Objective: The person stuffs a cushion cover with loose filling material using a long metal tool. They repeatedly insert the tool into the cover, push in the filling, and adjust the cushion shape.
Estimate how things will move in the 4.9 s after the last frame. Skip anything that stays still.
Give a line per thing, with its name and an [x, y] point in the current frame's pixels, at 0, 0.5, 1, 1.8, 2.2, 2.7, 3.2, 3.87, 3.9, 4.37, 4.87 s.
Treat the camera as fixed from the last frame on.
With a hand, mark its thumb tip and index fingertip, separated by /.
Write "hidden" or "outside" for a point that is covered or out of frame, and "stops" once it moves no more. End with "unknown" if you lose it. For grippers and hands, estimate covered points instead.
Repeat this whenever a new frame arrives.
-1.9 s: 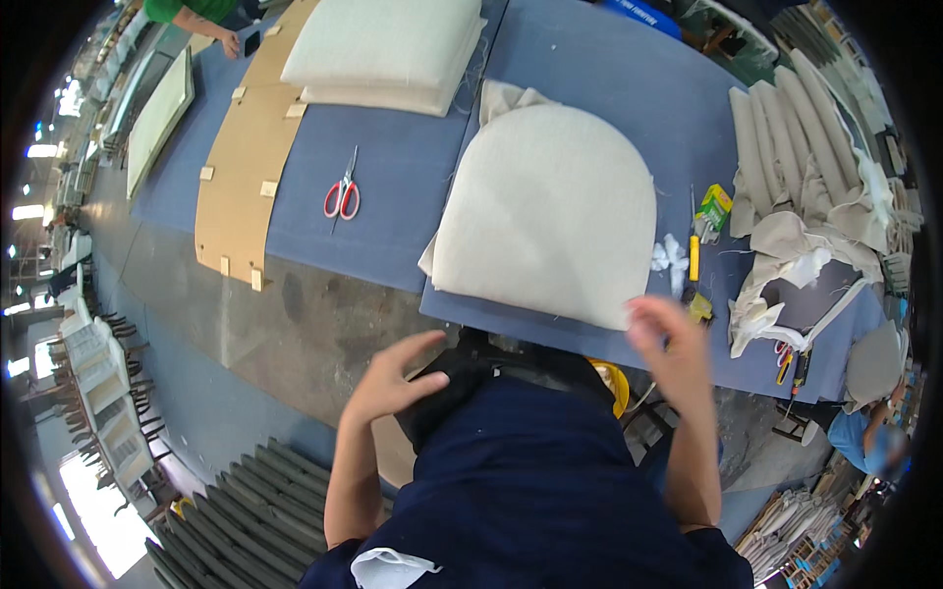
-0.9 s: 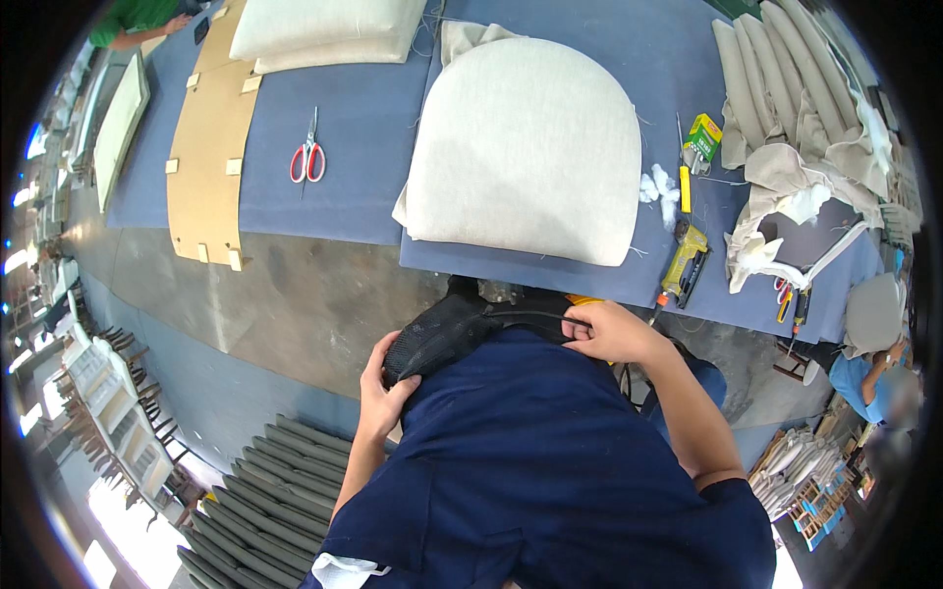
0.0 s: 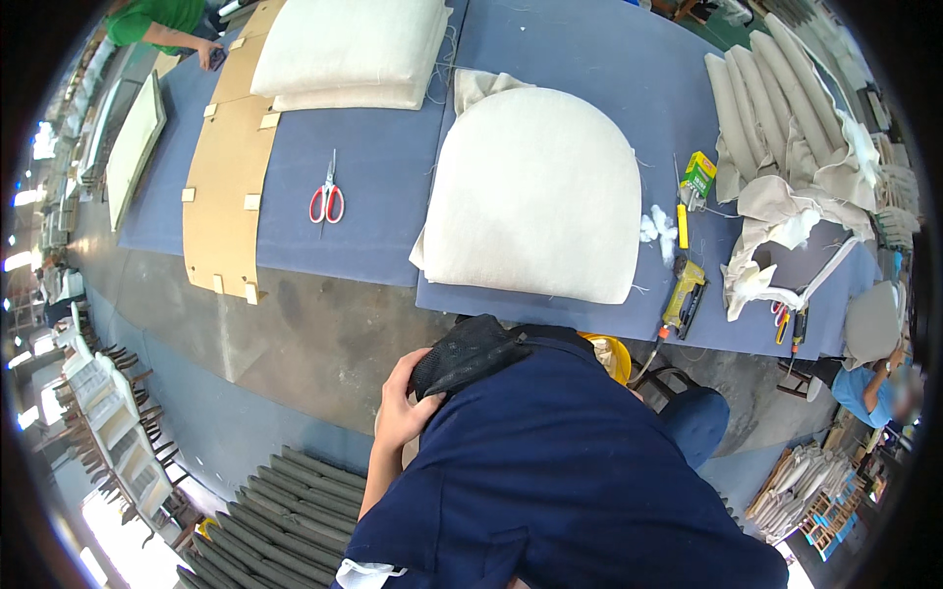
black waist pouch: [464, 353] [473, 345] [473, 344] [476, 340] [592, 336] [627, 360] [636, 363] [635, 378] [628, 376] [516, 359] [492, 364]
left hand: [439, 395]/[430, 351] [446, 386]/[440, 343] [448, 386]/[440, 341] [441, 372]/[438, 329] [540, 337]/[561, 304] [591, 349]/[617, 326] [589, 362]/[609, 328] [536, 344]/[550, 332] [525, 347]/[541, 334] [428, 401]/[440, 384] [430, 457]/[432, 444]
right hand: [608, 401]/[613, 388] [609, 379]/[608, 372] [611, 386]/[606, 386] [618, 417]/[615, 428] [670, 410]/[652, 395] [644, 414]/[648, 409] [630, 389]/[636, 327] [656, 390]/[646, 333] [658, 382]/[642, 331] [557, 361]/[525, 303] [525, 373]/[482, 324]

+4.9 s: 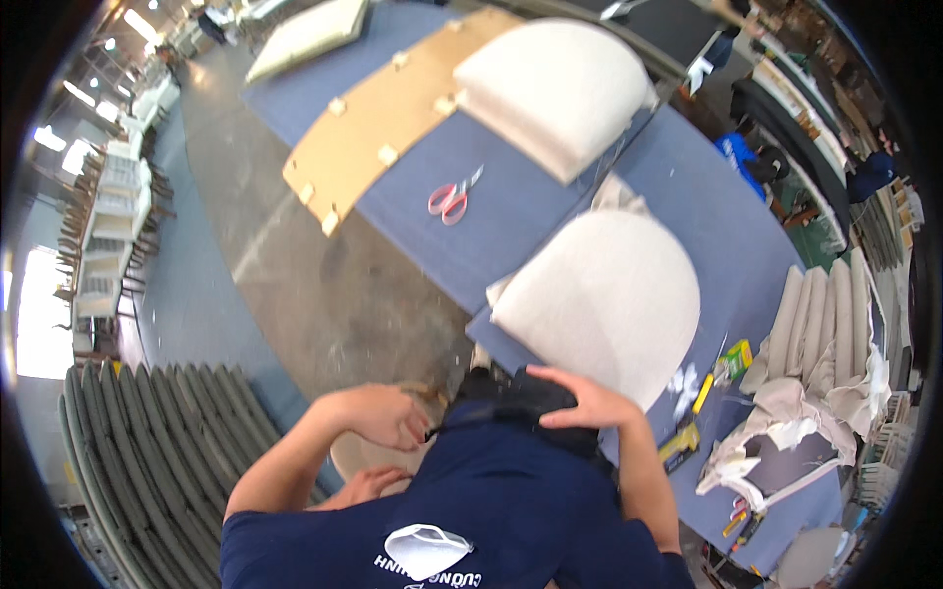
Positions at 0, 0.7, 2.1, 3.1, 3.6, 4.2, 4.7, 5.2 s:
black waist pouch: [530, 401] [543, 392] [475, 412] [494, 427] [477, 418] [499, 419] [505, 415] [508, 414]
left hand: [414, 449]/[419, 441] [531, 397]/[539, 354] [461, 429]/[469, 377] [472, 450]/[488, 393] [456, 442]/[478, 386] [470, 444]/[498, 392] [473, 436]/[506, 385] [476, 433]/[509, 383]
right hand: [544, 426]/[530, 370] [538, 415]/[529, 366] [573, 509]/[567, 507] [601, 528]/[606, 529] [627, 518]/[627, 511] [639, 513]/[635, 508] [632, 520]/[626, 518] [625, 524]/[619, 519]

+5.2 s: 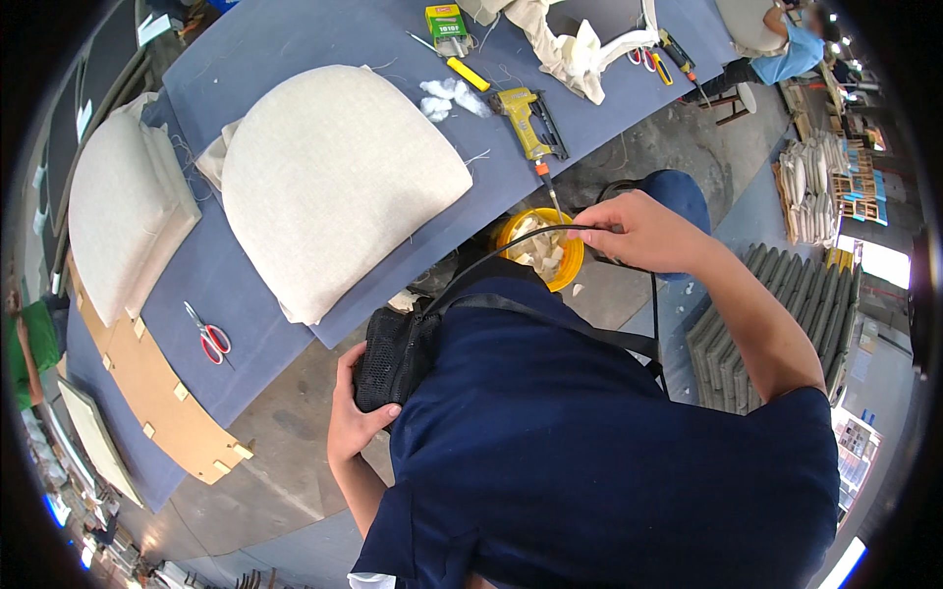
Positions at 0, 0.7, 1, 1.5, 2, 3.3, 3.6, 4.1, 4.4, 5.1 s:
black waist pouch: [395, 358] [390, 354] [388, 350] [386, 360] [397, 359] [388, 342] [390, 354] [397, 360] [389, 371] [381, 371]
left hand: [403, 408]/[366, 343] [398, 408]/[360, 340] [397, 407]/[359, 338] [393, 417]/[360, 348] [414, 408]/[378, 347] [401, 380]/[366, 367] [391, 391]/[371, 375] [405, 424]/[385, 407] [418, 446]/[412, 433] [422, 431]/[417, 422]
right hand: [581, 240]/[576, 239] [585, 298]/[603, 299] [587, 305]/[595, 306] [576, 303]/[585, 302] [410, 280]/[403, 269] [374, 304]/[380, 301] [376, 316]/[377, 309] [379, 308]/[377, 306] [366, 316]/[366, 308] [354, 327]/[352, 317]

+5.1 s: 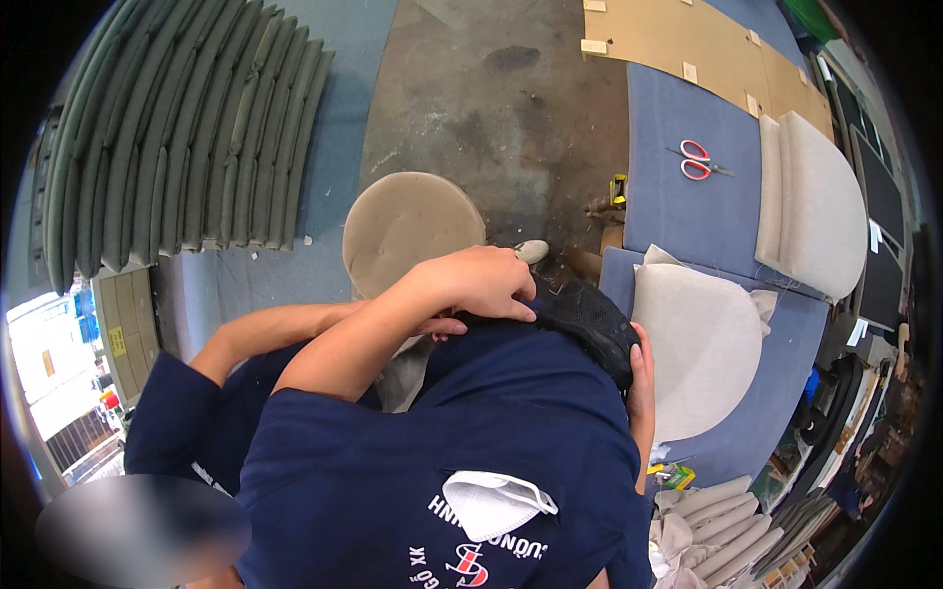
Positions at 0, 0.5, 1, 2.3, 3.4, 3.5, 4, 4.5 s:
black waist pouch: [592, 327] [601, 330] [600, 329] [630, 503] [578, 481] [568, 468] [594, 441] [607, 399]
left hand: [528, 319]/[525, 303] [537, 314]/[538, 300] [566, 328]/[576, 281] [652, 506]/[662, 494] [611, 494]/[615, 474] [601, 476]/[604, 455] [607, 365]/[611, 360] [558, 317]/[566, 302]
right hand: [635, 344]/[628, 325] [634, 356]/[629, 335] [620, 362]/[625, 347] [597, 524]/[630, 509] [543, 503]/[580, 476] [535, 492]/[569, 460] [577, 469]/[595, 432] [613, 413]/[610, 393]

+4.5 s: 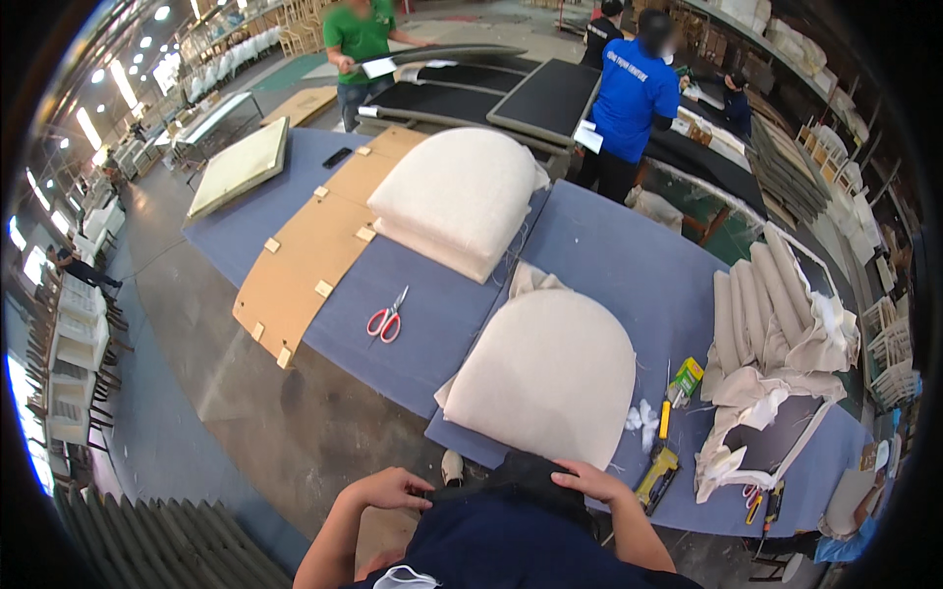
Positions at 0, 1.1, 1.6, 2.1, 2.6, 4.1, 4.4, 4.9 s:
black waist pouch: [536, 480] [512, 478] [497, 481] [498, 482] [507, 483] [498, 483] [494, 486] [492, 490]
left hand: [431, 508]/[433, 493] [431, 534]/[428, 525] [427, 544]/[425, 537] [428, 547]/[428, 542] [429, 547]/[430, 542] [418, 542]/[420, 542] [411, 555]/[415, 556] [394, 531]/[391, 524]
right hand: [551, 478]/[548, 466] [533, 467]/[526, 454] [518, 468]/[512, 461] [520, 465]/[515, 464] [524, 463]/[520, 460] [515, 468]/[510, 468] [507, 472]/[503, 470] [497, 473]/[492, 469]

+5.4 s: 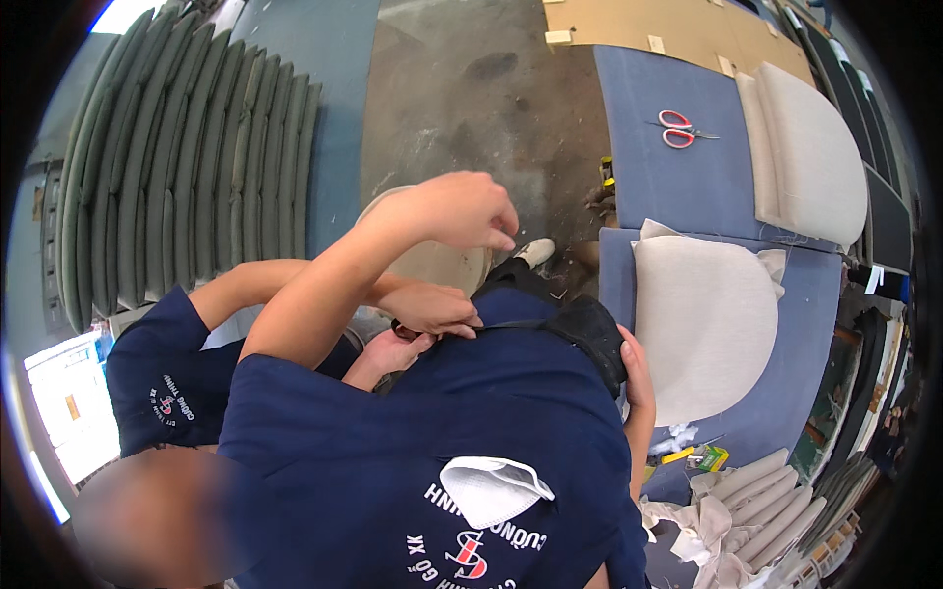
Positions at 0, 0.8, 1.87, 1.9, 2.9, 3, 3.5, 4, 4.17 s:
black waist pouch: [592, 339] [597, 334] [606, 334] [607, 334] [608, 343] [610, 342] [615, 411] hidden hidden
left hand: [503, 247]/[505, 236] [511, 251]/[507, 244] [510, 263]/[503, 255] [511, 263]/[503, 255] [465, 338]/[452, 334] [462, 338]/[451, 337] [556, 323]/[545, 310] [592, 402]/[589, 380] [593, 417]/[592, 395]
right hand: [621, 341]/[609, 326] [629, 340]/[617, 325] [637, 343]/[625, 327] [637, 344]/[626, 327] [635, 349]/[625, 334] [630, 351]/[623, 335] [617, 428]/[617, 412] [536, 500]/[529, 483] [516, 507]/[508, 491]

